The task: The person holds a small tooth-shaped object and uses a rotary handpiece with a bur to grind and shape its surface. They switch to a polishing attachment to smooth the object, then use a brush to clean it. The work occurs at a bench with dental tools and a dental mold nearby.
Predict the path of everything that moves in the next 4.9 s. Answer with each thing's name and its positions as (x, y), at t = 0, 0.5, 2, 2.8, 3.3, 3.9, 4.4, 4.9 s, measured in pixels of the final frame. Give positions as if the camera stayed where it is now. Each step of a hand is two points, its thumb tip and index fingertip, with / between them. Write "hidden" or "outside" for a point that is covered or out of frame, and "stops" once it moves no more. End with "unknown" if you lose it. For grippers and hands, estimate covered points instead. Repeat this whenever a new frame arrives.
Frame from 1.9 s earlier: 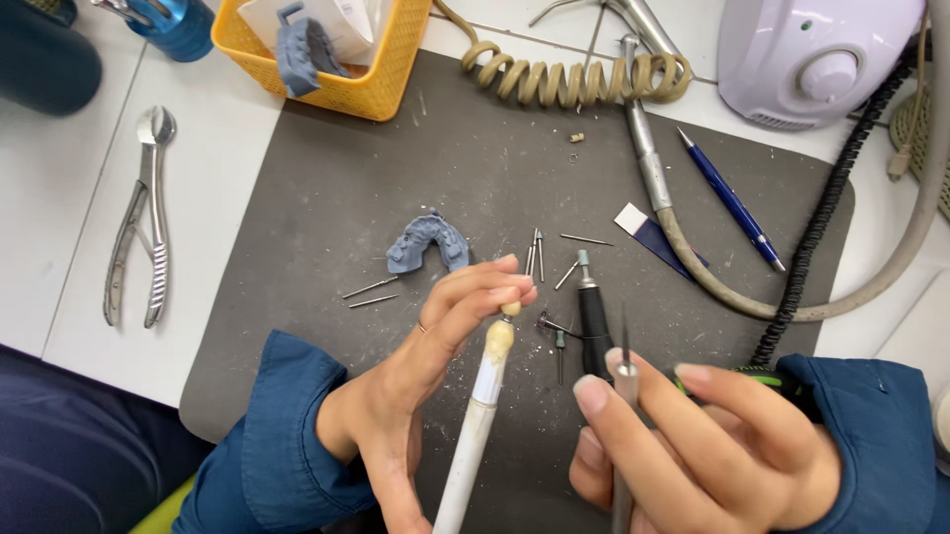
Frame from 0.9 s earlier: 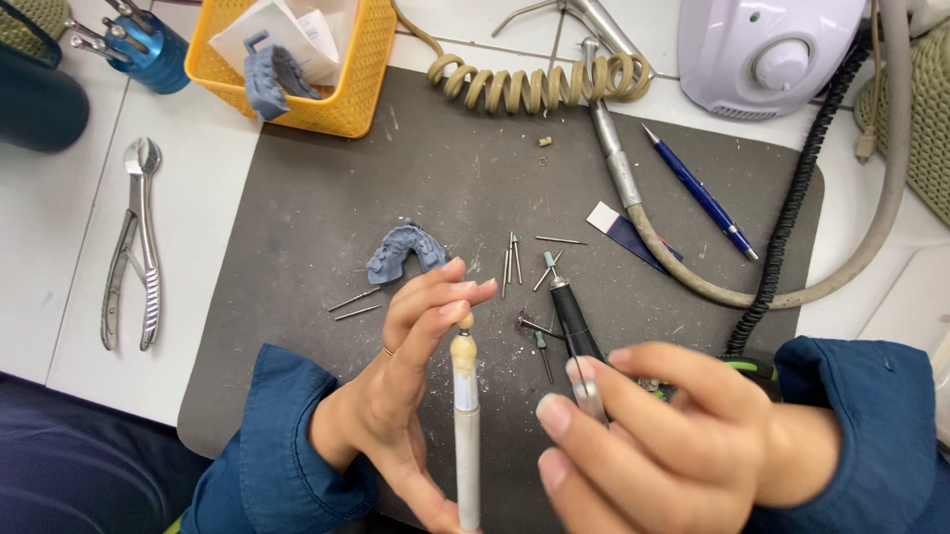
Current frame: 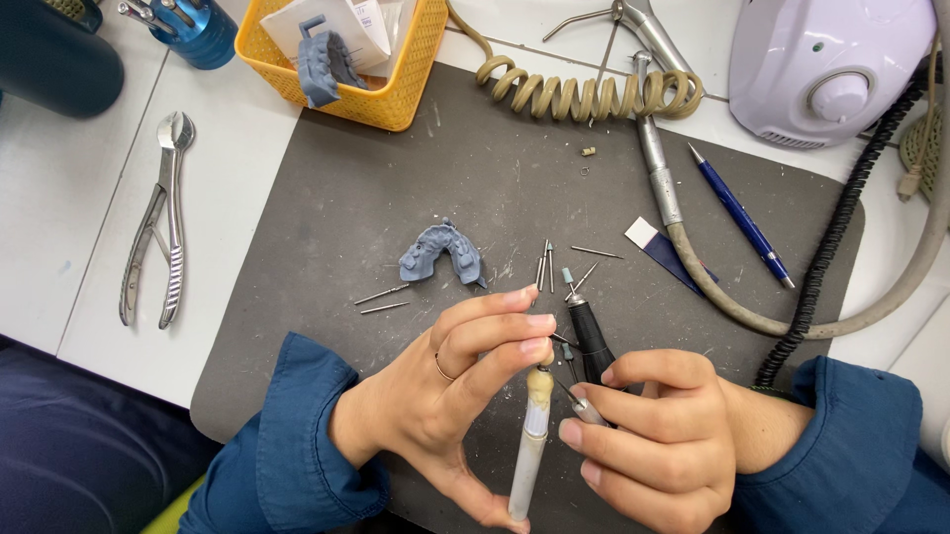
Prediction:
white holder rod with tooth crown on its tip: (531, 442) (534, 442) (548, 385) stops
left hand: (529, 526)/(536, 342) (527, 525)/(538, 343) (503, 349)/(511, 316) (503, 350)/(507, 318) (503, 350)/(510, 321) stops
right hand: (596, 461)/(605, 462) (602, 455)/(617, 457) (542, 392)/(544, 380) (541, 395)/(540, 379) (544, 396)/(543, 379) (547, 393)/(545, 384) stops

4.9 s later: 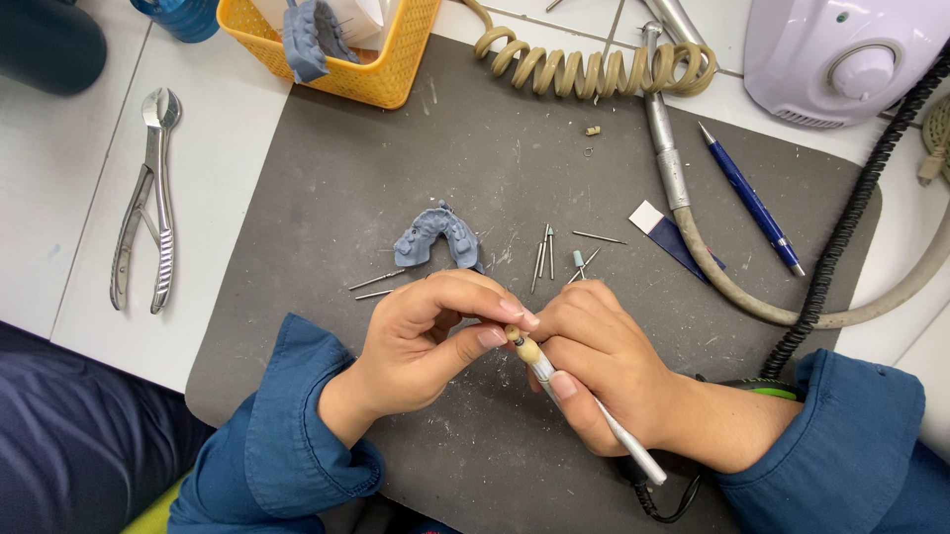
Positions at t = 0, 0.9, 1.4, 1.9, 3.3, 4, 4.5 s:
white holder rod with tooth crown on its tip: (549, 380) (550, 374) (547, 375) (548, 373) (569, 366) (567, 346) (561, 346)
silver craft knife: (595, 398) (593, 392) (591, 389) (592, 390) (606, 384) (604, 366) (597, 363)
left hand: (496, 335)/(506, 313) (498, 333)/(505, 308) (499, 333)/(503, 307) (501, 330)/(505, 304) (528, 351)/(542, 298) (554, 403)/(526, 279) (576, 439)/(540, 333)
right hand: (551, 378)/(544, 381) (544, 379)/(545, 369) (540, 383)/(546, 367) (540, 385)/(546, 365) (556, 365)/(564, 352) (551, 346)/(563, 336) (544, 340)/(561, 332)

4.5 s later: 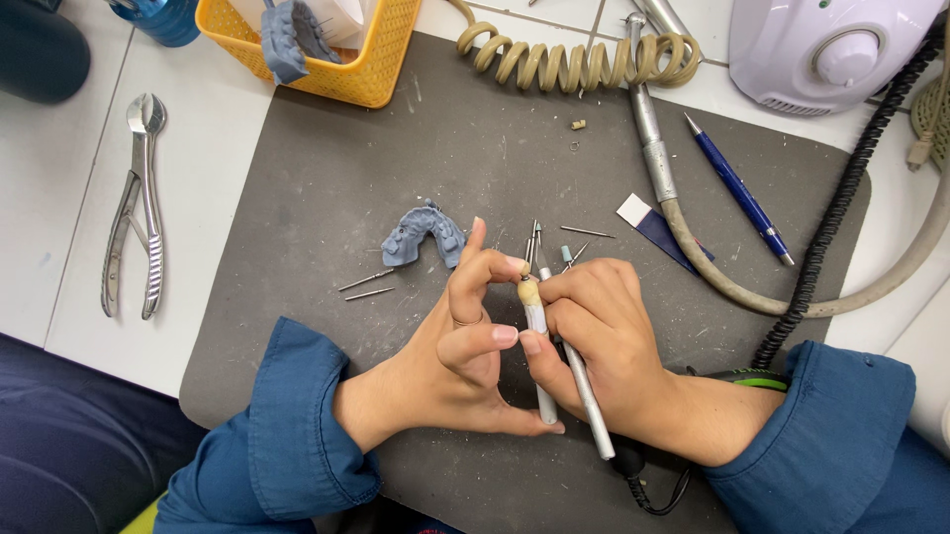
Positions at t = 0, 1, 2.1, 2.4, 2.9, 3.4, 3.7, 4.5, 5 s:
white holder rod with tooth crown on its tip: (539, 341) (521, 348) (480, 409) (479, 407) (433, 394) (428, 388) (429, 391) (414, 340) (411, 334)
silver craft knife: (574, 357) (589, 359) (633, 423) (638, 419) (634, 408) (620, 391) (615, 394) (604, 390) (601, 388)
left hand: (558, 432)/(515, 329) (547, 454)/(479, 307) outside/(428, 347) outside/(430, 348) (419, 308)/(512, 277) (426, 307)/(516, 277) (427, 305)/(516, 275) (260, 393)/(431, 286) (266, 383)/(434, 286)
right hand: (522, 336)/(540, 328) (532, 367)/(551, 332) (573, 401)/(572, 363) (573, 402)/(572, 364) (565, 376)/(569, 348) (561, 354)/(572, 333) (559, 355)/(566, 338) (553, 346)/(560, 329) (551, 339)/(558, 329)

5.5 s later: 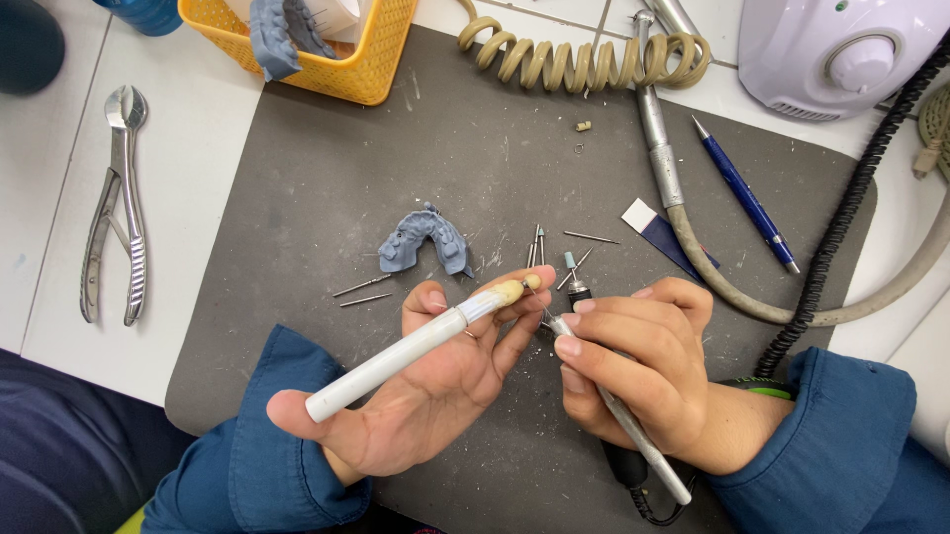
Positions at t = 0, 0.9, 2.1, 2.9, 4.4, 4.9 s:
white holder rod with tooth crown on its tip: (416, 347) (414, 353) (485, 425) (499, 440) (503, 449) (505, 452)
silver craft knife: (615, 403) (614, 408) (635, 410) (641, 449) (647, 454) (650, 459)
left hand: (263, 396)/(443, 294) (260, 404)/(439, 301) outside/(418, 381) outside/(447, 406) outside/(462, 417) outside/(464, 420)
right hand: (564, 348)/(569, 340) (564, 355)/(573, 348) (583, 386)/(624, 371) (585, 416)/(608, 406) (590, 430)/(616, 416) (595, 440)/(616, 422)

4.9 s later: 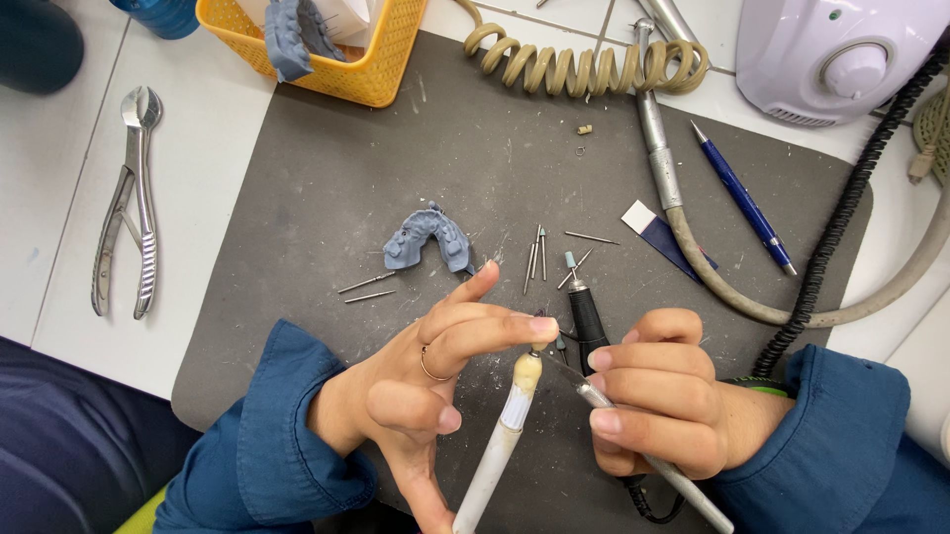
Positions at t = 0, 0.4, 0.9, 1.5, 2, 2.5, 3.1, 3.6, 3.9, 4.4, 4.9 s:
white holder rod with tooth crown on its tip: (502, 442) (502, 442) (497, 442) (501, 436) (522, 426) (449, 436) (450, 463) (465, 474) (472, 471) stops
silver craft knife: (644, 451) (646, 451) (642, 450) (650, 431) (559, 489) (641, 483) (596, 445) stops
left hand: outside/(461, 408) outside/(462, 409) outside/(458, 412) outside/(457, 405) outside/(474, 409) (450, 330)/(507, 320) (452, 368)/(540, 383) (455, 380)/(542, 384) (460, 381)/(532, 388) (465, 392)/(529, 387) (441, 416)/(503, 384)
right hand: (591, 434)/(611, 415) (594, 435)/(613, 414) (593, 426)/(617, 412) (581, 443)/(586, 447) (529, 445)/(505, 456) (590, 492)/(577, 487) (604, 490)/(585, 440) (597, 492)/(582, 436) (600, 490)/(582, 433) (597, 498)/(582, 437) (604, 505)/(586, 437)

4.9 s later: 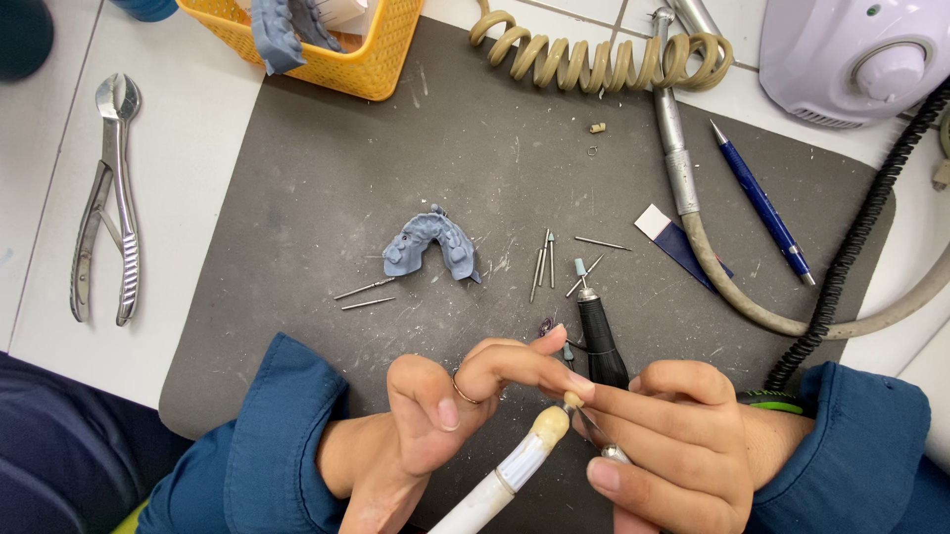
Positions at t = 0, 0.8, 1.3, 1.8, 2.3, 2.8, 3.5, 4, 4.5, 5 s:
white holder rod with tooth crown on its tip: (488, 494) (512, 493) (523, 498) (523, 498) (523, 499) (523, 497) (524, 495) (526, 470) (530, 412) (534, 447)
silver craft knife: (620, 466) (706, 478) (712, 490) (711, 493) (711, 493) (706, 490) (703, 491) (685, 496) (597, 441) (627, 448)
left hand: (451, 436)/(515, 401) outside/(431, 464) (448, 524)/(456, 477) (461, 510)/(460, 478) (475, 504)/(464, 479) (471, 502)/(458, 476) (473, 504)/(456, 476) outside/(462, 453) (542, 518)/(497, 431) outside/(497, 425)
right hand: outside/(605, 463) (655, 473)/(676, 432) outside/(679, 455) (699, 531)/(664, 451) outside/(686, 461) outside/(676, 461) outside/(668, 461) (594, 511)/(592, 494) (527, 435)/(534, 414) (549, 453)/(577, 428)

